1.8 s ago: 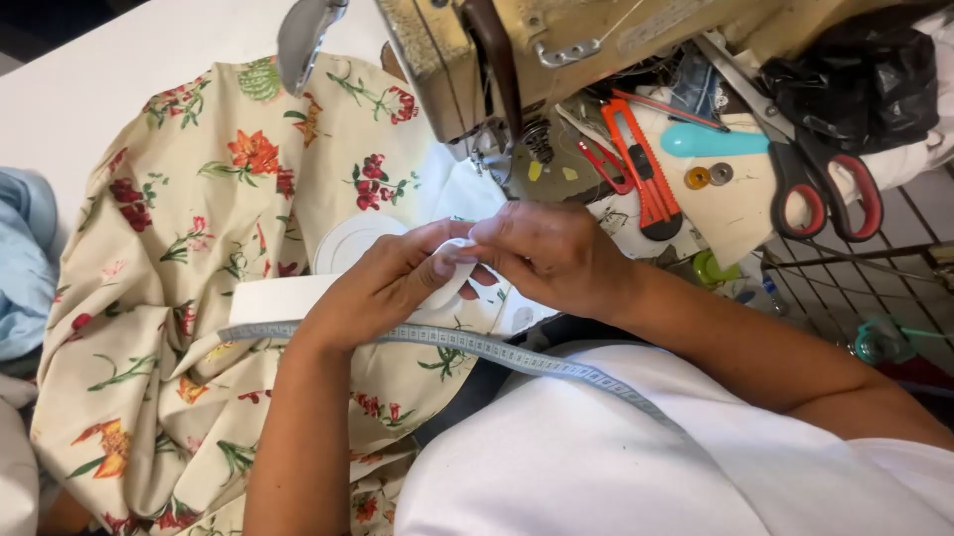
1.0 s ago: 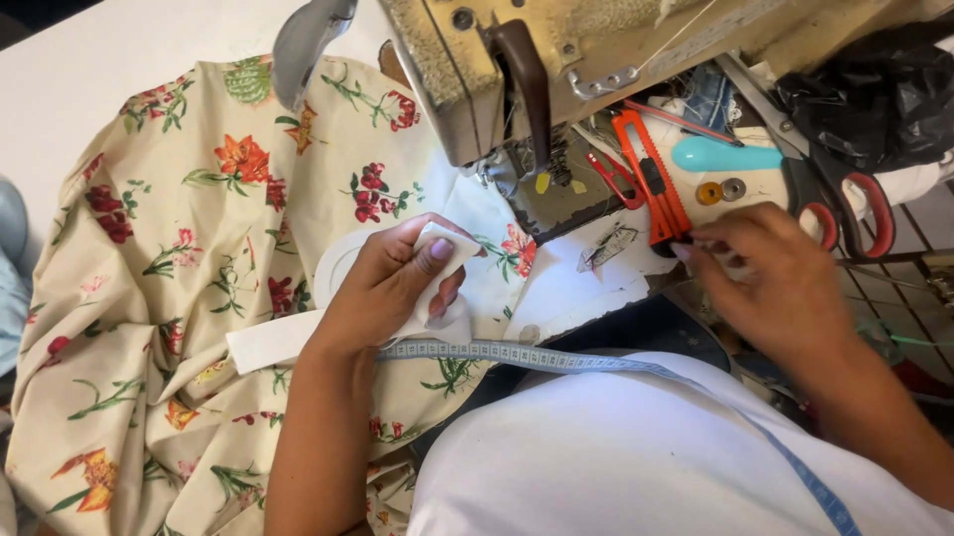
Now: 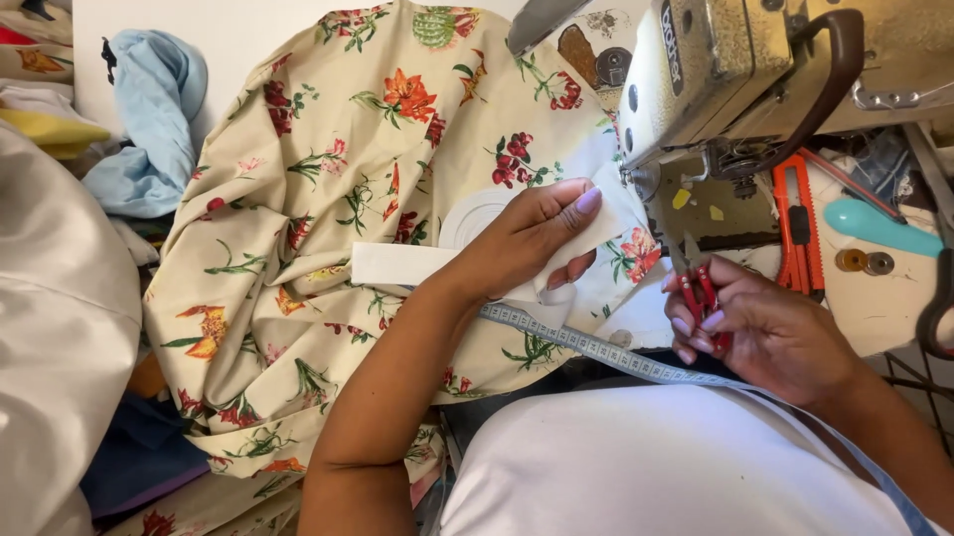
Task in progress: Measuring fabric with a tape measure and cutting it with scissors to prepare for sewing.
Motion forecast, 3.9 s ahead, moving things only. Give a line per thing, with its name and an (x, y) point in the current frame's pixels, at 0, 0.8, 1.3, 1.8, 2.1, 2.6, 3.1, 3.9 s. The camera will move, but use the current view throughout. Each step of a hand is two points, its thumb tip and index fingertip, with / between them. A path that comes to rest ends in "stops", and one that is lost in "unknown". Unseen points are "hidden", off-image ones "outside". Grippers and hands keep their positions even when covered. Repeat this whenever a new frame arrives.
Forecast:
red thread snips: (698, 295) (662, 289) (668, 278) (670, 283) (670, 290) (666, 288) (660, 279) (669, 283)
left hand: (601, 198)/(584, 242) (595, 204)/(588, 247) (617, 237)/(586, 257) (621, 255)/(594, 267) (621, 261)/(616, 276) (621, 258)/(606, 273) (625, 266)/(623, 282) (628, 263)/(596, 259)
right hand: (710, 324)/(675, 297) (669, 272)/(639, 306) (664, 252)/(657, 297) (661, 260)/(657, 303) (660, 266)/(666, 309) (665, 274)/(672, 315) (660, 263)/(628, 275) (663, 262)/(660, 305)

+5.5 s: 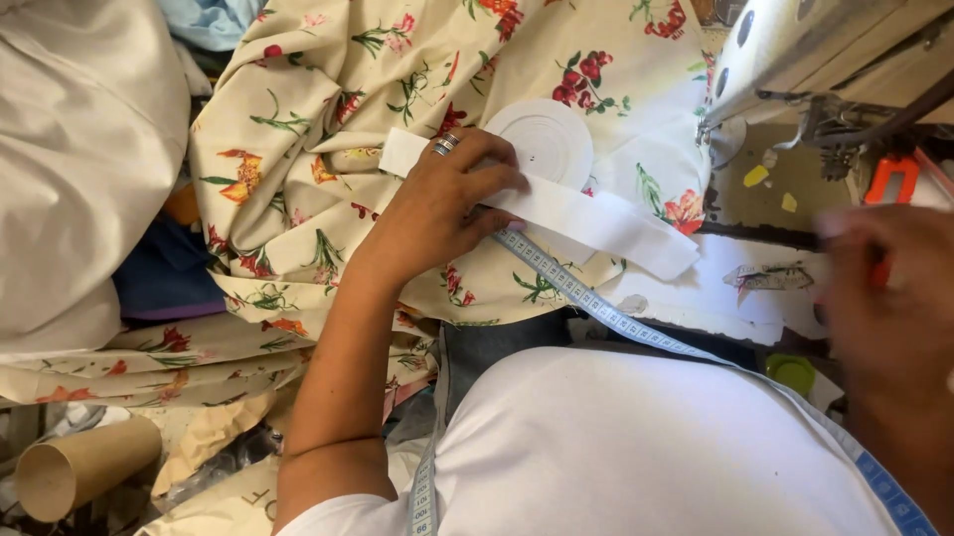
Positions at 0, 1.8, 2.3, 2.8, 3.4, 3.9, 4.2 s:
white elastic strip: (549, 205) (447, 167) (458, 176) (403, 178) stops
cream floral fabric: (410, 112) (410, 112) (410, 112) (410, 112) (409, 118) (438, 123) (440, 125)
left hand: (514, 215)/(522, 189) (394, 147)/(385, 130) (408, 146)/(401, 133) (548, 195)/(578, 187) (624, 241)/(607, 210) (666, 236)/(663, 237) (680, 247)/(657, 246)

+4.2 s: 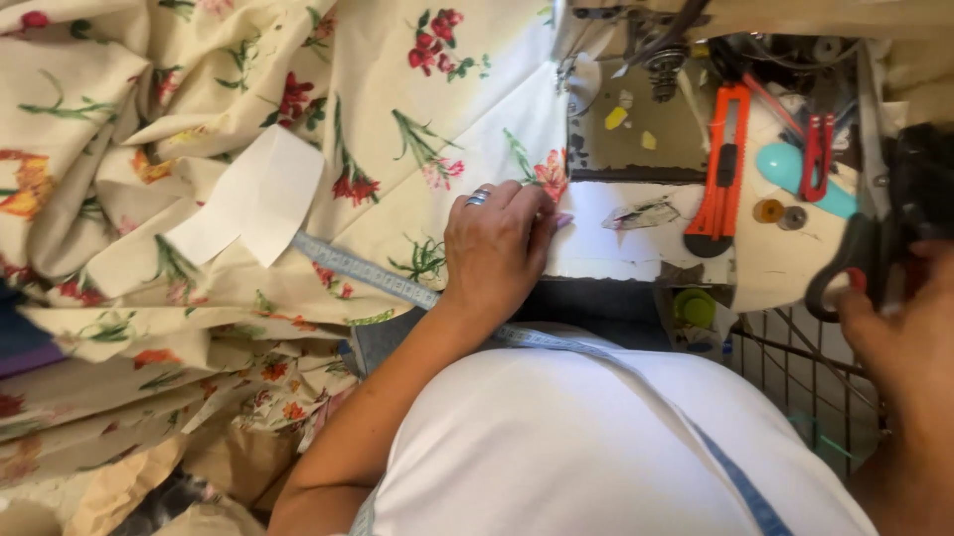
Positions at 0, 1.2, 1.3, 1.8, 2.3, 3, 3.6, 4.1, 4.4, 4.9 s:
large black and red scissors: (876, 216) (814, 244) (781, 212) (732, 161) (706, 162) (719, 166) (716, 176) (691, 167) (687, 167) (667, 165)
cream floral fabric: (298, 112) (264, 94) (260, 89) (259, 100) (264, 104) (260, 101) stops
left hand: (558, 210)/(537, 211) (490, 114)/(517, 113) (501, 131)/(526, 117) (507, 132)/(529, 82) (496, 135)/(524, 54) (507, 148)/(526, 81) (472, 146)/(440, 140) (465, 139)/(468, 84) (468, 139)/(470, 83) (466, 147)/(475, 77)
right hand: (845, 287)/(909, 243) (830, 316)/(845, 230) (807, 309)/(817, 184) (773, 235)/(750, 122) (738, 232)/(711, 132) (755, 236)/(730, 140) (768, 245)/(731, 147) (734, 238)/(700, 136) (738, 218)/(702, 140) (708, 225)/(675, 138)

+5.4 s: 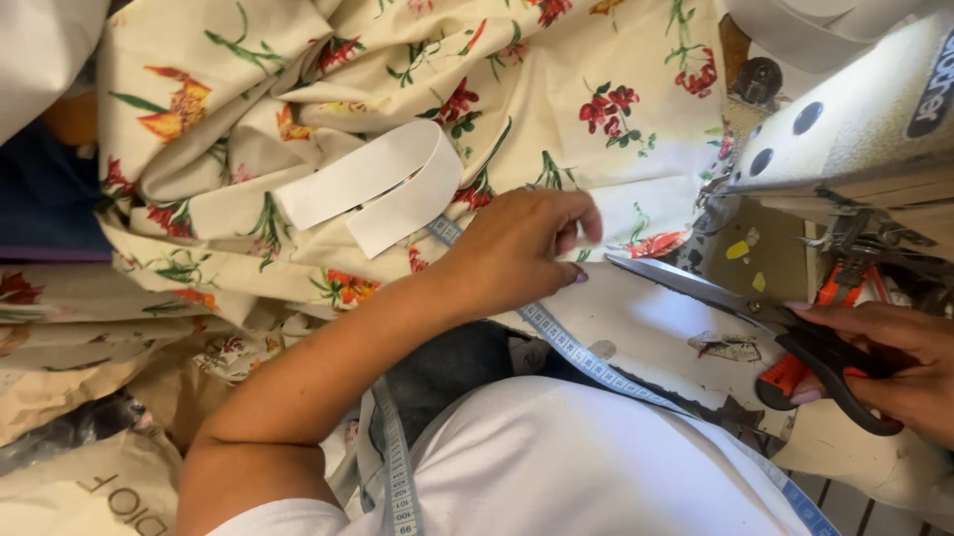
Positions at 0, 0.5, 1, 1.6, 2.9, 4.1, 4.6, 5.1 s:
large black and red scissors: (768, 314) (768, 317) (757, 309) (750, 318) (725, 309) (797, 429) (931, 404) (918, 416)
cream floral fabric: (410, 97) (418, 88) (420, 87) (424, 82) (423, 78) (464, 94) (428, 116) (397, 268)
light blue tape measure: (574, 351) (574, 351) (574, 351) (574, 351) (574, 351) (574, 351) (574, 351) (574, 448)
left hand: (585, 284)/(585, 247) (606, 246)/(569, 234) (605, 238)/(610, 198) (602, 248)/(616, 206) (604, 258)/(628, 213) (592, 317)/(617, 294) (626, 260)/(640, 254) (547, 421)/(560, 387)
right hand: (813, 397)/(793, 300) (809, 398)/(801, 300) (793, 395)/(786, 287) (790, 403)/(781, 306) (760, 393)/(758, 295) (837, 520)/(856, 435) (912, 458)/(908, 440) (825, 432)/(811, 394)

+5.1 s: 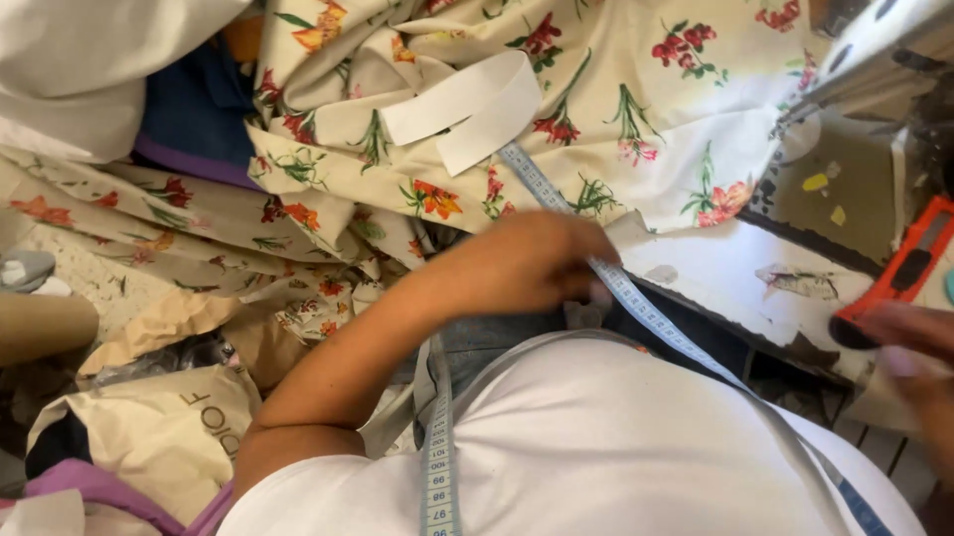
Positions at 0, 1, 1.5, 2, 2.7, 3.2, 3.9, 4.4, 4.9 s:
white elastic strip: (477, 101) (477, 101) (502, 98) (517, 85) (540, 66) stops
cream floral fabric: (477, 149) (508, 149) (529, 130) (482, 140) (477, 154) (499, 128) (493, 141) (494, 141) (504, 129)
light blue tape measure: (626, 295) (768, 370) stops
left hand: (601, 298)/(615, 273) (559, 205)/(567, 164) (510, 110)/(511, 58) unknown
right hand: (896, 344)/(884, 310) (633, 292)/(631, 263) (646, 290)/(638, 253) (634, 290)/(632, 275) (633, 279)/(628, 245) (769, 271)/(769, 219) (767, 177)/(754, 161) (759, 186)/(754, 180) (756, 185)/(749, 179)

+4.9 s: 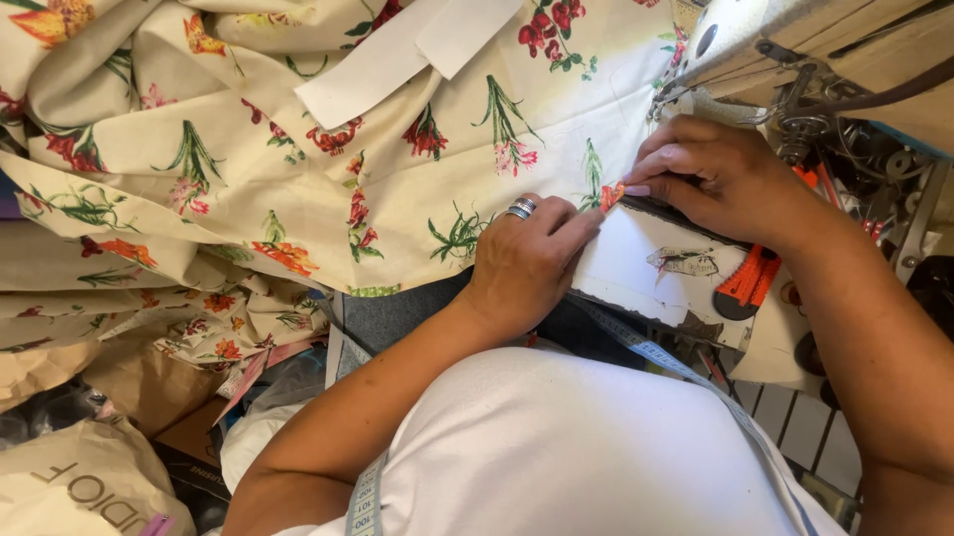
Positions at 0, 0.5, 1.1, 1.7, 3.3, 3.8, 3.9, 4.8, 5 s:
cream floral fabric: (350, 152) (352, 153) (353, 152) (353, 143) (358, 38) (368, 56) (365, 49) (345, 157) (357, 178)
left hand: (582, 224)/(589, 214) (582, 202)/(581, 215) (582, 221)/(586, 210) (565, 216)/(565, 227) (574, 250)/(606, 208) (613, 250)/(631, 194) (616, 249)/(631, 191) (430, 288)/(428, 260) (421, 316)/(425, 322)
right hand: (636, 186)/(628, 181) (634, 190)/(634, 177) (640, 186)/(631, 186) (629, 194)/(628, 189) (622, 170)/(682, 184) (728, 124)/(688, 142) (691, 90)/(672, 149) (573, 235)/(603, 223) (480, 286)/(482, 266)

